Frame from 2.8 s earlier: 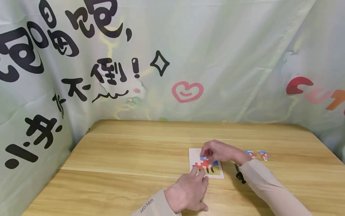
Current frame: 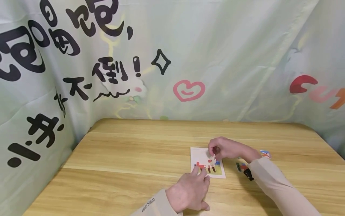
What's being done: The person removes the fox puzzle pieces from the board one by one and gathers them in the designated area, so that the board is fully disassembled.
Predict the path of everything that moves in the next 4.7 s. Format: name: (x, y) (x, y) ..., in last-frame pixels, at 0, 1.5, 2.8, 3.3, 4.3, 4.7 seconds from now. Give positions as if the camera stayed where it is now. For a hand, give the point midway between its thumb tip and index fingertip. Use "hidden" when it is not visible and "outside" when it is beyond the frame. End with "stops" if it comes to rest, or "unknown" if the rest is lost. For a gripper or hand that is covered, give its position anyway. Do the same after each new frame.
red and blue fox back puzzle piece: (212, 157) (207, 154) (224, 154) (236, 157) (255, 167) (256, 169)
right hand: (217, 160) (210, 155) (227, 151) (238, 154) (257, 162) (257, 161)

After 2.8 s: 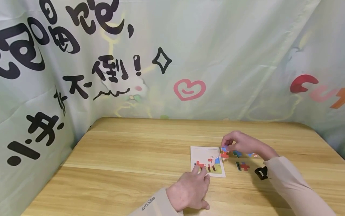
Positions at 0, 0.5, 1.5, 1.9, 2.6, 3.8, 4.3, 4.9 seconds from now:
red and blue fox back puzzle piece: (225, 154) (236, 156) (256, 166) stops
right hand: (227, 151) (238, 153) (257, 162) (257, 160) (242, 155) (216, 160) (216, 161) (219, 157)

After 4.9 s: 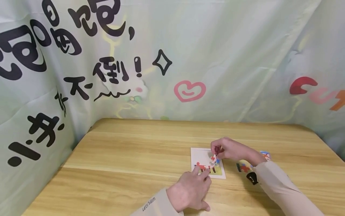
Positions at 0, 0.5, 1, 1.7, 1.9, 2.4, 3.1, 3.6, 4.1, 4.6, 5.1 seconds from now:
white and blue fox chest puzzle piece: (215, 159) (219, 156) (236, 156) (261, 162) (267, 165) (272, 170) stops
left hand: (213, 197) (213, 197) (213, 197) (213, 195) (213, 195) (213, 195) (206, 187) (194, 185) stops
right hand: (219, 158) (224, 156) (238, 155) (261, 160) (267, 162) (272, 167) (269, 161) (249, 155) (227, 155) (207, 165) (203, 168)

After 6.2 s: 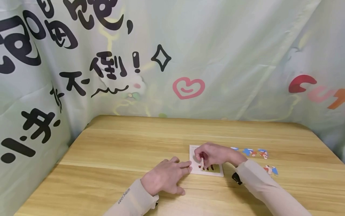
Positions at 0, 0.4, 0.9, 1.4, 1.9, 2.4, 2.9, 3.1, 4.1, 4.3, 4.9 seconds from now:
red and green fox tail corner puzzle piece: (202, 163) (200, 161) (200, 164) (207, 162) (219, 165) (230, 169) (238, 174) (241, 175) (244, 182) stops
right hand: (206, 166) (206, 162) (206, 167) (213, 161) (221, 162) (233, 166) (240, 170) (242, 172) (239, 167) (232, 163) (213, 164)

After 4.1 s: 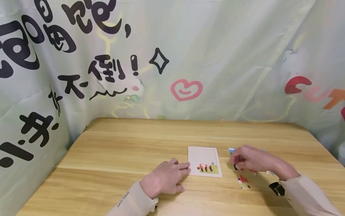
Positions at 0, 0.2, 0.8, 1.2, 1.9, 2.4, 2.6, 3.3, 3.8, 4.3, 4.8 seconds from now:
striped fox legs puzzle piece: (204, 168) (204, 168) (204, 168) (204, 168) (205, 168) (205, 168) (205, 168) (205, 166) (205, 164) (211, 163) (223, 165)
right hand: (238, 168) (230, 164) (211, 165) (208, 167) (208, 169) (209, 169) (209, 169) (212, 167) (208, 162) (214, 161) (225, 162)

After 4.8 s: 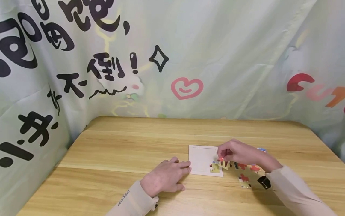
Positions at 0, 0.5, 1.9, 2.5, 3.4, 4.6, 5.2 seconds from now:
striped fox legs puzzle piece: (224, 164) (235, 165) (260, 184) stops
green grass corner puzzle piece: (215, 168) (215, 168) (215, 168) (215, 168) (215, 168) (214, 169) (223, 165)
right hand: (226, 161) (237, 163) (261, 179) (237, 162) (217, 168) (217, 164) (225, 162)

